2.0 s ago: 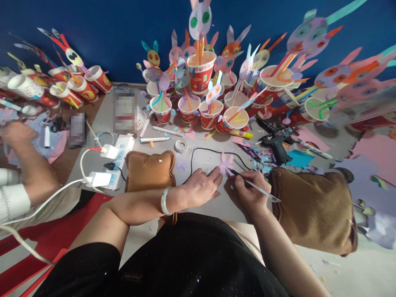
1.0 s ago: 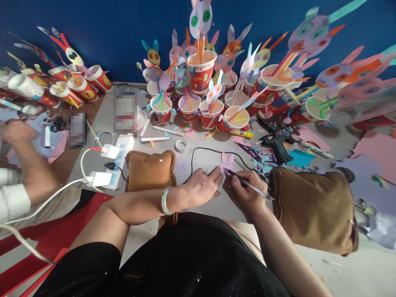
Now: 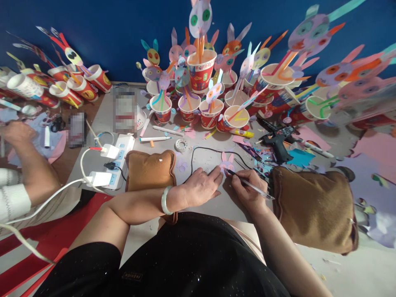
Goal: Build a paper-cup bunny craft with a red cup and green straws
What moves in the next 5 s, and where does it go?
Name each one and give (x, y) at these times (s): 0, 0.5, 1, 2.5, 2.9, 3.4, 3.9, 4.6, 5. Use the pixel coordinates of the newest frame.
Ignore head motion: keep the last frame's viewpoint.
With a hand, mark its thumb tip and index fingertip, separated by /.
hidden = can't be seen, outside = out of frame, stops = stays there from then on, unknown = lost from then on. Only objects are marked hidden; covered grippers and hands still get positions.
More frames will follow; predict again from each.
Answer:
clear pen with black tip: (249, 184) (258, 185) (259, 184) (265, 187) (253, 186) (249, 184) stops
right hand: (234, 175)/(236, 177) (242, 175)/(244, 178) (243, 174)/(246, 177) (247, 173)/(249, 177) (237, 176)/(240, 177) (233, 175)/(236, 176) stops

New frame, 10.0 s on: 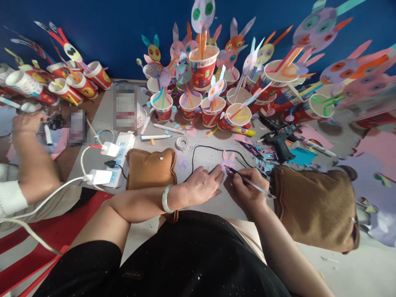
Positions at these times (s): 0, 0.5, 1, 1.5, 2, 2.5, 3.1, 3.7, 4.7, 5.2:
clear pen with black tip: (251, 183) (251, 183) (266, 184) stops
right hand: (235, 174)/(238, 176) (235, 174)/(238, 176) (249, 173)/(251, 175) (245, 173)/(248, 175) stops

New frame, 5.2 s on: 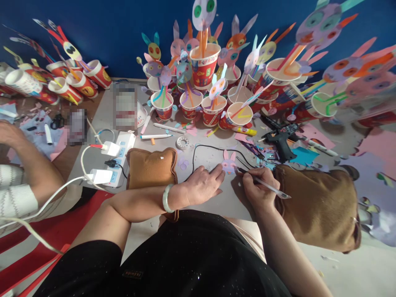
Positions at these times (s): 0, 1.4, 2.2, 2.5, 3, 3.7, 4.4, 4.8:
clear pen with black tip: (264, 183) (264, 183) (265, 183) (264, 183) (264, 183) (264, 184) (287, 189) (293, 186)
right hand: (246, 173)/(249, 174) (246, 173)/(249, 175) (246, 173)/(249, 175) (245, 172)/(249, 175) (247, 173)/(250, 175) (246, 172)/(249, 174) (266, 172)/(271, 178) (283, 171)/(278, 181)

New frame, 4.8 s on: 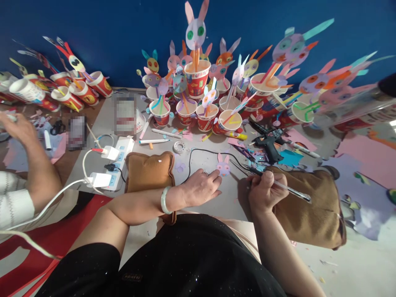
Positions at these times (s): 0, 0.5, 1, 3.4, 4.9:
clear pen with black tip: (280, 185) (282, 184) (269, 211) (204, 178) (184, 168)
left hand: (220, 192)/(218, 179) (219, 190)/(215, 183) (222, 205)/(215, 196) (199, 184)/(205, 179) (214, 200)/(214, 195)
right hand: (269, 171)/(267, 181) (272, 170)/(267, 177) (253, 197)/(255, 193) outside (273, 189)/(267, 187)

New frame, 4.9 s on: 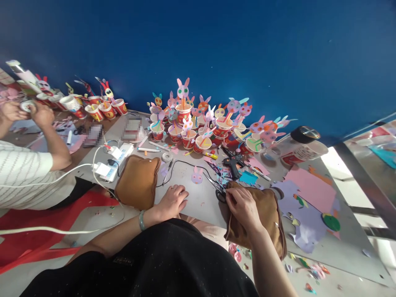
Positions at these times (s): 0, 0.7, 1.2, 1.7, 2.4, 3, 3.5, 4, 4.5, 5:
black hot glue gun: (231, 163) (232, 163) (249, 163) (225, 160) stops
translucent white stick: hidden hidden hidden hidden hidden (209, 197) (200, 195) (201, 198) (201, 199) (203, 188)
left hand: (185, 200)/(187, 198) (186, 200)/(187, 197) (186, 199)/(188, 195) (187, 198)/(188, 195) (187, 198)/(187, 194) (203, 203)/(205, 200) (205, 199)/(207, 206) (208, 199)/(199, 205) (205, 196)/(197, 202) (209, 191)/(203, 193)
right hand: (227, 194)/(224, 193) (231, 169)/(237, 168) (243, 171)/(249, 169) (229, 165)/(231, 166) (244, 168)/(242, 167) (223, 193)/(222, 204) (201, 212)/(201, 220) (200, 210)/(198, 217) (201, 210)/(196, 218) (202, 201)/(206, 210)

